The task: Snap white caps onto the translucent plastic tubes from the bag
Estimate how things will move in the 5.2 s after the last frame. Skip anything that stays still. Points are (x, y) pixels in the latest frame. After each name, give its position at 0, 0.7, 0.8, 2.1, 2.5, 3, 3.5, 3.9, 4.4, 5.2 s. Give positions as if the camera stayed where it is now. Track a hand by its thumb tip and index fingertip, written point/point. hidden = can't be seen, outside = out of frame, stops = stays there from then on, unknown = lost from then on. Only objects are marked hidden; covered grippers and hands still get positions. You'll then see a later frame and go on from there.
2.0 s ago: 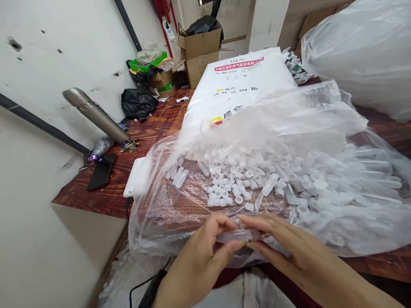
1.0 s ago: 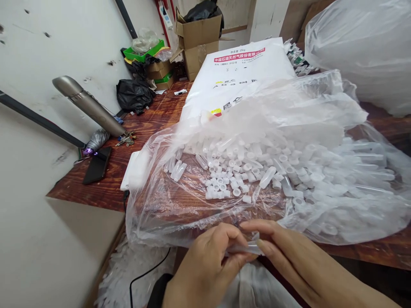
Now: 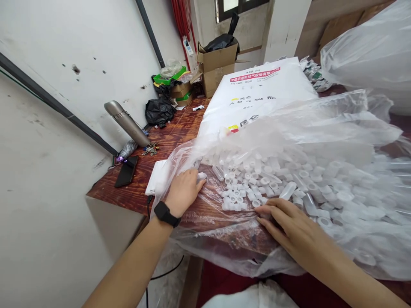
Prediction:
translucent plastic tube: (199, 177) (234, 223) (229, 216) (231, 238) (196, 196) (202, 179) (230, 235) (245, 255) (242, 247) (212, 184)
translucent plastic tube: (214, 193) (247, 221) (243, 221) (255, 240) (206, 194) (220, 208) (237, 227) (251, 243) (247, 235) (217, 178)
translucent plastic tube: (200, 177) (200, 177) (200, 177) (200, 177) (200, 177) (223, 195) (256, 222) (265, 227) (261, 221) (241, 214)
translucent plastic tube: (218, 173) (218, 173) (218, 173) (218, 173) (218, 173) (218, 173) (218, 173) (218, 173) (218, 173) (236, 197)
white plastic cap: (269, 218) (277, 230) (281, 229) (281, 255) hidden hidden hidden hidden hidden hidden
left hand: (202, 180)/(200, 182) (255, 225)/(249, 230) (249, 216)/(242, 214) (250, 235)/(241, 229) (213, 192)/(214, 195) (208, 181)/(206, 180) (245, 234)/(252, 224) (255, 247)/(260, 233) (250, 234)/(250, 237) (219, 182)/(217, 183)
right hand: (261, 217)/(253, 212) (278, 237)/(266, 226) (281, 236)/(271, 225) (277, 261)/(268, 225) (265, 220)/(254, 206) (266, 211)/(252, 202) (271, 238)/(254, 225) (274, 240)/(259, 218) (265, 239)/(247, 224) (268, 201)/(256, 191)

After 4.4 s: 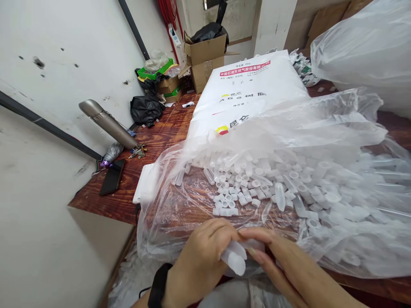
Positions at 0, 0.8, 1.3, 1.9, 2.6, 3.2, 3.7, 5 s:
translucent plastic tube: (234, 261) (203, 190) (217, 243) (231, 268) (238, 280) (240, 267) (210, 179) (230, 274)
translucent plastic tube: (238, 250) (208, 184) (233, 237) (246, 258) (252, 268) (245, 253) hidden (242, 254)
translucent plastic tube: (252, 245) (231, 236) (220, 231) (229, 253) (235, 263) (230, 255) hidden (231, 262)
translucent plastic tube: (209, 176) (227, 204) (248, 236) (253, 248) (259, 253) (244, 241) hidden hidden
translucent plastic tube: hidden hidden (214, 176) (214, 176) (214, 176) (214, 176) hidden (242, 238)
white plastic cap: hidden hidden (264, 217) (263, 248) (271, 254) hidden hidden hidden
left hand: (242, 246)/(242, 249) (210, 188)/(208, 188) (247, 247)/(238, 241) (249, 259)/(250, 245) (255, 261)/(253, 251) (243, 245)/(241, 247) (204, 176)/(212, 173) (232, 243)/(237, 236)
right hand: (256, 252)/(238, 237) (259, 207)/(247, 197) (265, 217)/(254, 209) (272, 257)/(253, 249) (273, 262)/(248, 236) (258, 249)/(236, 238) (250, 212)/(236, 206) (257, 241)/(240, 221)

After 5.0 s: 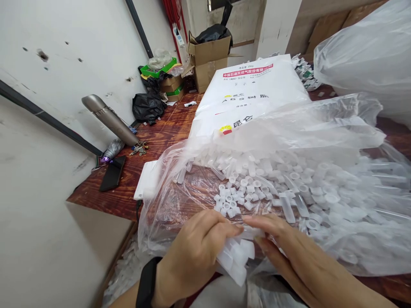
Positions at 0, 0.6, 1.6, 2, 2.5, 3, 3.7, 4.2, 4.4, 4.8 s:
translucent plastic tube: (232, 268) (233, 287) (98, 288) hidden hidden hidden hidden hidden hidden hidden
translucent plastic tube: (244, 249) (246, 266) hidden hidden hidden hidden hidden hidden hidden hidden
translucent plastic tube: (236, 254) (237, 271) hidden hidden hidden hidden hidden hidden hidden hidden
translucent plastic tube: (247, 232) (247, 249) hidden hidden hidden hidden hidden hidden hidden hidden
translucent plastic tube: hidden hidden hidden hidden hidden (235, 219) (240, 234) (238, 224) (242, 230) (206, 180)
translucent plastic tube: hidden hidden hidden hidden hidden hidden (210, 174) (210, 174) (210, 174) (217, 185)
white plastic cap: hidden hidden hidden hidden hidden (249, 217) (252, 233) (248, 224) (254, 230) (208, 180)
left hand: (235, 239)/(239, 232) (232, 248)/(238, 243) (111, 265)/(85, 272) (173, 203)/(174, 198) (213, 173)/(214, 163) (239, 225)/(240, 216) (244, 240)/(243, 236) (231, 230)/(237, 227) (236, 233)/(242, 229) (216, 184)/(207, 181)
right hand: (259, 237)/(242, 218) (261, 240)/(244, 220) (250, 216)/(240, 204) (245, 213)/(236, 206) (266, 213)/(257, 207) (261, 221)/(249, 214) (256, 239)/(238, 223) (254, 230)/(240, 213) (259, 223)/(246, 213) (247, 209)/(237, 200)

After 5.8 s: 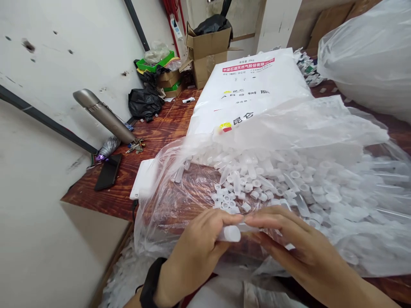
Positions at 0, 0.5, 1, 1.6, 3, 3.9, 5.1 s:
translucent plastic tube: (229, 234) (235, 234) (238, 238) (241, 247) (228, 240) (240, 257) (212, 172)
translucent plastic tube: (244, 227) (252, 231) (254, 234) (254, 242) (231, 230) (242, 244) hidden
translucent plastic tube: hidden hidden hidden hidden (246, 227) (257, 237) hidden
white plastic cap: (232, 234) (239, 234) (241, 238) (244, 248) (232, 242) (243, 261) hidden
left hand: (236, 232)/(242, 224) (241, 237)/(246, 232) (244, 238)/(247, 235) (244, 243)/(248, 247) (244, 234)/(245, 221) (248, 239)/(250, 231) (209, 174)/(210, 174)
right hand: (255, 229)/(240, 222) (259, 237)/(243, 219) (259, 239)/(244, 224) (256, 231)/(236, 220) (262, 232)/(249, 223) (265, 244)/(250, 221) (243, 204)/(233, 198)

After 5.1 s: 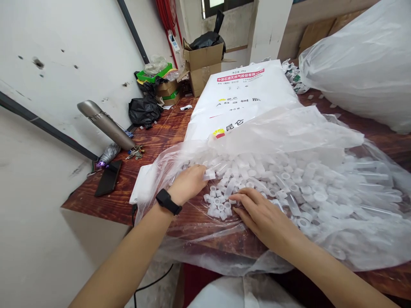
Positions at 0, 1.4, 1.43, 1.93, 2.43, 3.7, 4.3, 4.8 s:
translucent plastic tube: (209, 175) (198, 214) (199, 215) (199, 229) (201, 245) (92, 297) hidden hidden
translucent plastic tube: hidden (206, 205) (207, 205) (203, 214) (199, 231) hidden hidden hidden
translucent plastic tube: hidden (211, 214) (213, 214) (210, 222) (208, 225) hidden hidden hidden
translucent plastic tube: hidden (222, 209) (226, 211) (227, 220) (232, 230) hidden hidden hidden
left hand: (206, 177)/(207, 177) (218, 202)/(216, 199) (219, 204)/(219, 201) (224, 217)/(223, 213) (231, 231)/(230, 223) (106, 269)/(83, 275) (181, 178)/(183, 172) (206, 201)/(206, 193)
right hand: (238, 205)/(228, 200) (239, 222)/(237, 210) (239, 222)/(238, 211) (249, 229)/(245, 226) (254, 235)/(242, 214) (231, 217)/(222, 213) (234, 218)/(225, 213) (245, 216)/(236, 209)

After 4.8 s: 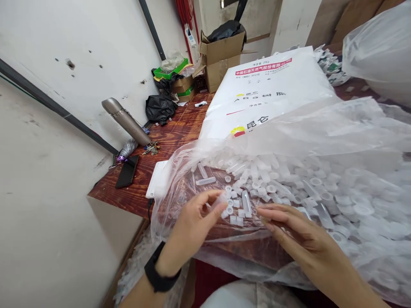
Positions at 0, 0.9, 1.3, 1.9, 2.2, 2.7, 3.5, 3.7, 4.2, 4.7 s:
translucent plastic tube: (217, 204) (246, 248) (245, 245) (255, 253) (255, 255) (218, 200) (225, 214) (226, 220) (224, 227) (224, 229)
translucent plastic tube: (205, 181) (205, 181) (205, 181) (205, 181) (205, 181) (205, 181) (242, 212) (245, 216) (249, 228) (248, 229)
white plastic cap: hidden (258, 248) (267, 253) (266, 253) (265, 256) (221, 199) (216, 203) (216, 211) (218, 222) (218, 223)
white plastic cap: hidden hidden hidden hidden hidden hidden (276, 221) (269, 226) (270, 235) (268, 236)
left hand: (222, 202)/(223, 193) (248, 250)/(250, 243) (246, 252)/(251, 241) (256, 257)/(256, 249) (259, 258)/(258, 251) (218, 203)/(222, 199) (241, 203)/(234, 200) (240, 209)/(234, 207) (248, 222)/(240, 220) (246, 224)/(239, 221)
right hand: (266, 223)/(255, 213) (261, 255)/(247, 240) (271, 263)/(253, 245) (270, 263)/(255, 237) (269, 262)/(252, 238) (282, 230)/(272, 212) (269, 221)/(261, 211) (269, 230)/(258, 215) (271, 234)/(258, 222) (268, 242)/(257, 217)

